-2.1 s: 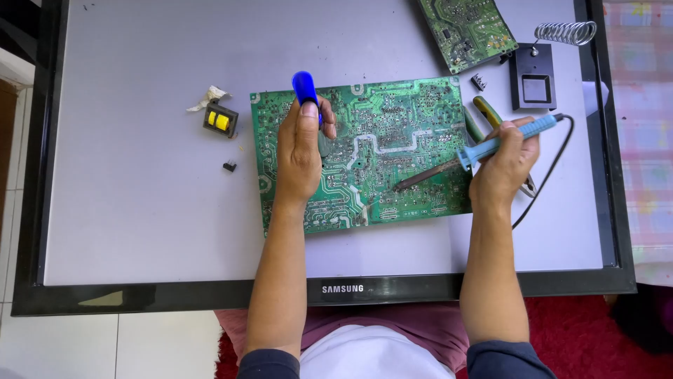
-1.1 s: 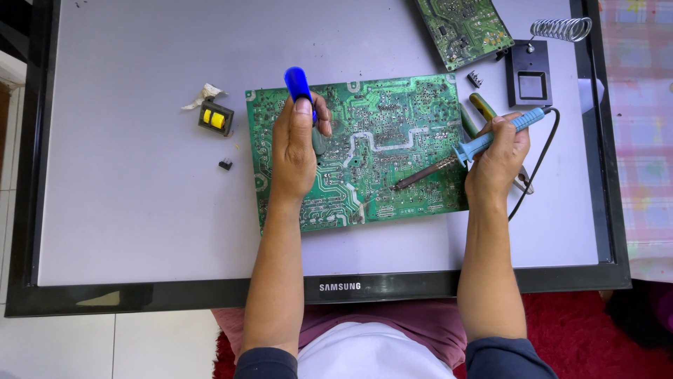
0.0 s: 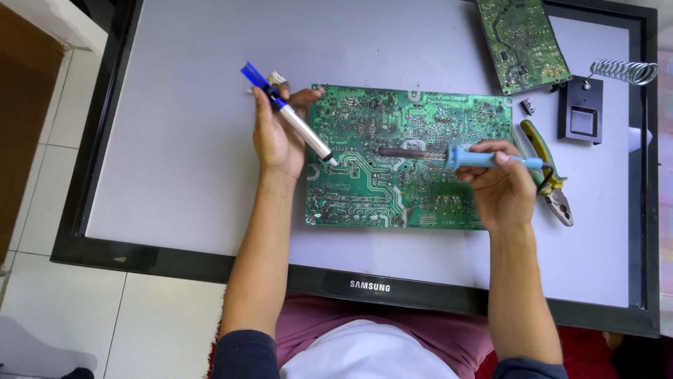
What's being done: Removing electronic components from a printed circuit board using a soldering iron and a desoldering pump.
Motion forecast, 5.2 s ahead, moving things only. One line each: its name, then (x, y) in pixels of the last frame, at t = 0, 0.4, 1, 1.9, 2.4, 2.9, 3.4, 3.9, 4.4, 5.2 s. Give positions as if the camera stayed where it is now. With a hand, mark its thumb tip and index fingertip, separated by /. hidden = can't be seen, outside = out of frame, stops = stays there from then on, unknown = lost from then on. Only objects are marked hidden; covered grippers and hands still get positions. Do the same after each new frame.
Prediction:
blue and silver desoldering pump: (289, 114) (298, 124) (302, 125) (302, 123) (303, 125) (302, 125) (303, 124) (302, 124) (297, 121) (288, 110)
light blue soldering iron: (464, 158) (445, 160) (440, 150) (447, 165) (446, 165) (453, 162) (452, 165) (452, 164) (450, 165) (452, 160)
left hand: (250, 90)/(284, 96) (261, 99)/(290, 106) (267, 98)/(298, 108) (269, 98)/(300, 107) (269, 98)/(300, 108) (268, 98)/(300, 107) (269, 97)/(300, 107) (269, 98)/(301, 107) (257, 94)/(290, 101) (251, 98)/(287, 96)
right hand: (501, 155)/(478, 148) (478, 160)/(456, 152) (459, 135)/(450, 139) (466, 162)/(458, 156) (466, 161)/(458, 158) (475, 158)/(466, 154) (471, 160)/(463, 156) (472, 161)/(464, 157) (467, 161)/(462, 163) (471, 144)/(472, 160)

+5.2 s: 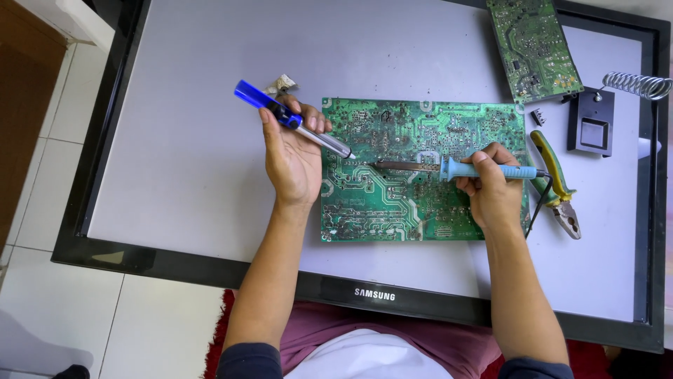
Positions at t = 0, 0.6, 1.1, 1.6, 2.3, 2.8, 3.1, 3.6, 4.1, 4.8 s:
blue and silver desoldering pump: (296, 123) (306, 128) (321, 136) (332, 139) (335, 140) (338, 142) (345, 141) (348, 141) (321, 134) (315, 154)
left hand: (258, 112)/(294, 109) (279, 116)/(308, 118) (306, 126)/(328, 129) (338, 139)/(343, 134) (338, 139)/(348, 136) (343, 141)/(352, 139) (352, 143)/(359, 139) (366, 145)/(363, 134) (339, 131)/(339, 127) (289, 147)/(325, 171)
right hand: (476, 154)/(477, 169) (471, 168)/(471, 173) (477, 174)/(476, 172) (467, 173)/(464, 175) (470, 164)/(466, 170) (472, 167)/(470, 171) (480, 161)/(475, 166) (487, 159)/(483, 165) (476, 163)/(473, 169) (462, 174)/(460, 175)

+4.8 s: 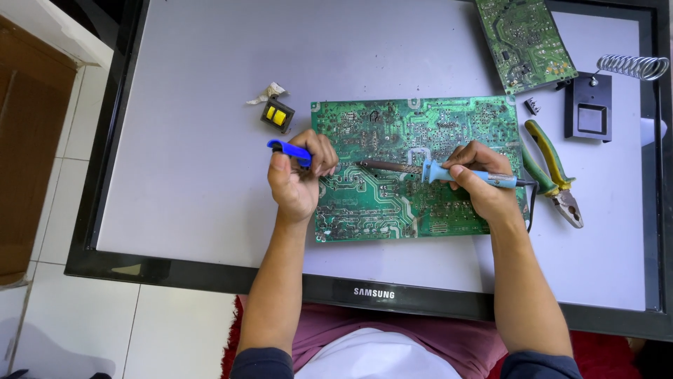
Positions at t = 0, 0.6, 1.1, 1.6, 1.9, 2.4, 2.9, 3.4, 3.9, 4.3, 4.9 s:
blue and silver desoldering pump: (301, 157) (312, 144) (305, 147) (314, 145) (319, 144) (332, 142) (302, 138) (296, 158) (314, 141) (302, 147) (315, 148)
light blue soldering iron: (440, 173) (440, 174) (439, 175) (440, 176) (448, 176) (459, 175) (445, 169) (436, 173) (435, 175) (433, 180) (439, 182)
left hand: (274, 152)/(313, 173) (315, 146)/(330, 152) (304, 146)/(321, 152) (315, 143)/(330, 150) (322, 143)/(336, 149) (354, 148)/(346, 141) (326, 140)/(321, 138) (250, 153)/(307, 174) (318, 141)/(335, 150) (298, 143)/(320, 149) (313, 144)/(330, 152)
right hand: (453, 168)/(453, 169) (451, 169)/(449, 170) (449, 172)/(449, 173) (450, 178)/(451, 178) (461, 174)/(461, 174) (476, 169)/(473, 169) (462, 164)/(461, 165) (448, 169)/(447, 169) (444, 173)/(445, 173) (443, 180)/(445, 182) (445, 183)/(449, 183)

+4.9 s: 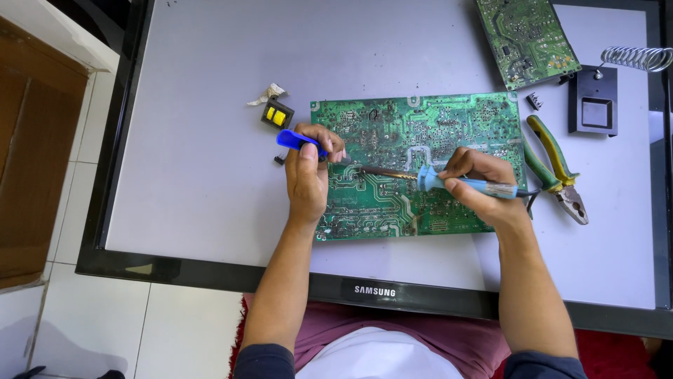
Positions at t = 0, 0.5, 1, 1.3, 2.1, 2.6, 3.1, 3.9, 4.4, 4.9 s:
blue and silver desoldering pump: (312, 148) (322, 145) (307, 147) (298, 157) (298, 145) (296, 146) (306, 142) (323, 144) (283, 140) (285, 152)
light blue soldering iron: (437, 180) (443, 178) (447, 169) (430, 173) (429, 178) (428, 178) (428, 180) (443, 183) (459, 146) (428, 168)
left hand: (309, 145)/(328, 152) (329, 143)/(341, 143) (331, 146)/(333, 144) (257, 169)/(315, 170) (292, 143)/(315, 145) (287, 143)/(313, 145) (301, 141)/(324, 142) (336, 145)/(340, 139) (292, 132)/(302, 134) (263, 143)/(301, 167)
right hand: (444, 181)/(448, 182) (455, 172)/(456, 174) (465, 165)/(460, 164) (445, 170)/(443, 169) (438, 177)/(438, 178) (433, 186)/(437, 185) (439, 177)/(442, 185) (456, 176)/(459, 183) (477, 145)/(471, 145) (451, 159)/(439, 162)

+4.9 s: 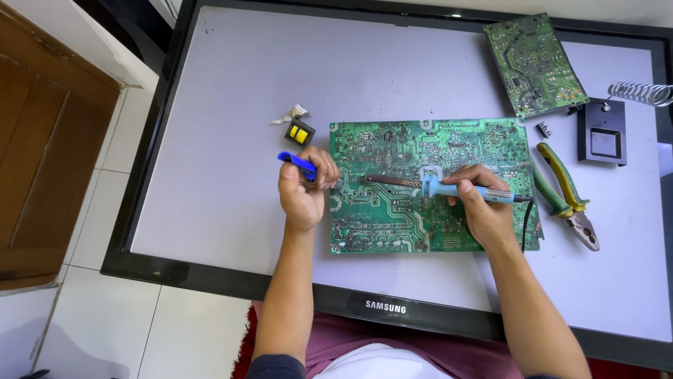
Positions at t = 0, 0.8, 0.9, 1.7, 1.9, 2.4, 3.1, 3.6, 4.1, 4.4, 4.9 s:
blue and silver desoldering pump: (306, 167) (315, 161) (314, 161) (311, 165) (315, 166) (322, 163) (334, 159) (320, 173) (308, 170) (323, 160) (317, 163)
light blue soldering iron: (440, 188) (434, 195) (436, 193) (432, 208) (423, 220) (443, 200) (448, 191) (447, 193) (438, 195) stops
left hand: (287, 158)/(320, 183) (316, 156)/(336, 166) (315, 156)/(335, 164) (307, 161)/(330, 166) (310, 162)/(333, 167) (325, 161)/(340, 162) (355, 162)/(358, 158) (296, 180)/(338, 183) (287, 164)/(323, 184) (325, 160)/(343, 163) (317, 162)/(335, 159)
right hand: (461, 181)/(450, 184) (447, 191)/(442, 191) (449, 190)/(444, 191) (439, 209)/(436, 211) (430, 227)/(429, 235) (460, 197)/(456, 200) (464, 190)/(460, 191) (463, 189)/(463, 193) (452, 190)/(453, 195) stops

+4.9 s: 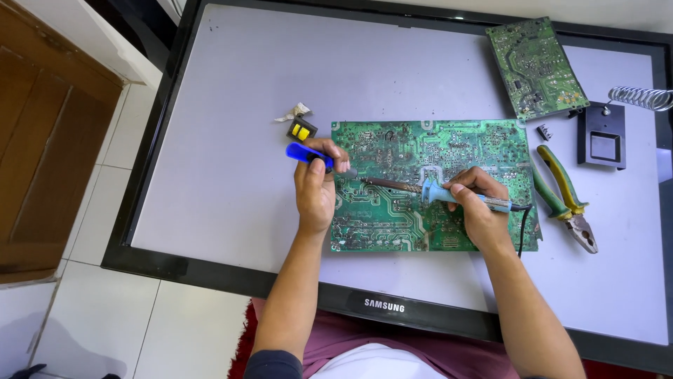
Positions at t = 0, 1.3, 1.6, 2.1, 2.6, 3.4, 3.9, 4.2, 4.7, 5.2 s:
blue and silver desoldering pump: (320, 160) (306, 157) (315, 171) (314, 160) (313, 162) (327, 164) (339, 161) (314, 160) (312, 176) (323, 162)
light blue soldering iron: (437, 193) (433, 191) (433, 191) (433, 196) (432, 203) (438, 208) (445, 204) (442, 191) (428, 198) (425, 208)
left hand: (319, 159)/(337, 156) (309, 151)/(321, 147) (280, 176)/(333, 183) (313, 157)/(331, 172) (309, 159)/(330, 164) (324, 162)/(344, 166) (364, 161)/(360, 155) (334, 156)/(335, 152) (286, 175)/(326, 193) (325, 160)/(344, 166)
right hand: (455, 187)/(453, 194) (446, 188)/(446, 188) (447, 187)/(444, 188) (445, 194)/(443, 193) (442, 200)/(445, 205) (448, 205)/(449, 210) (459, 197)/(459, 202) (456, 188)/(453, 190) (436, 195)/(438, 197) (431, 210)/(431, 209)

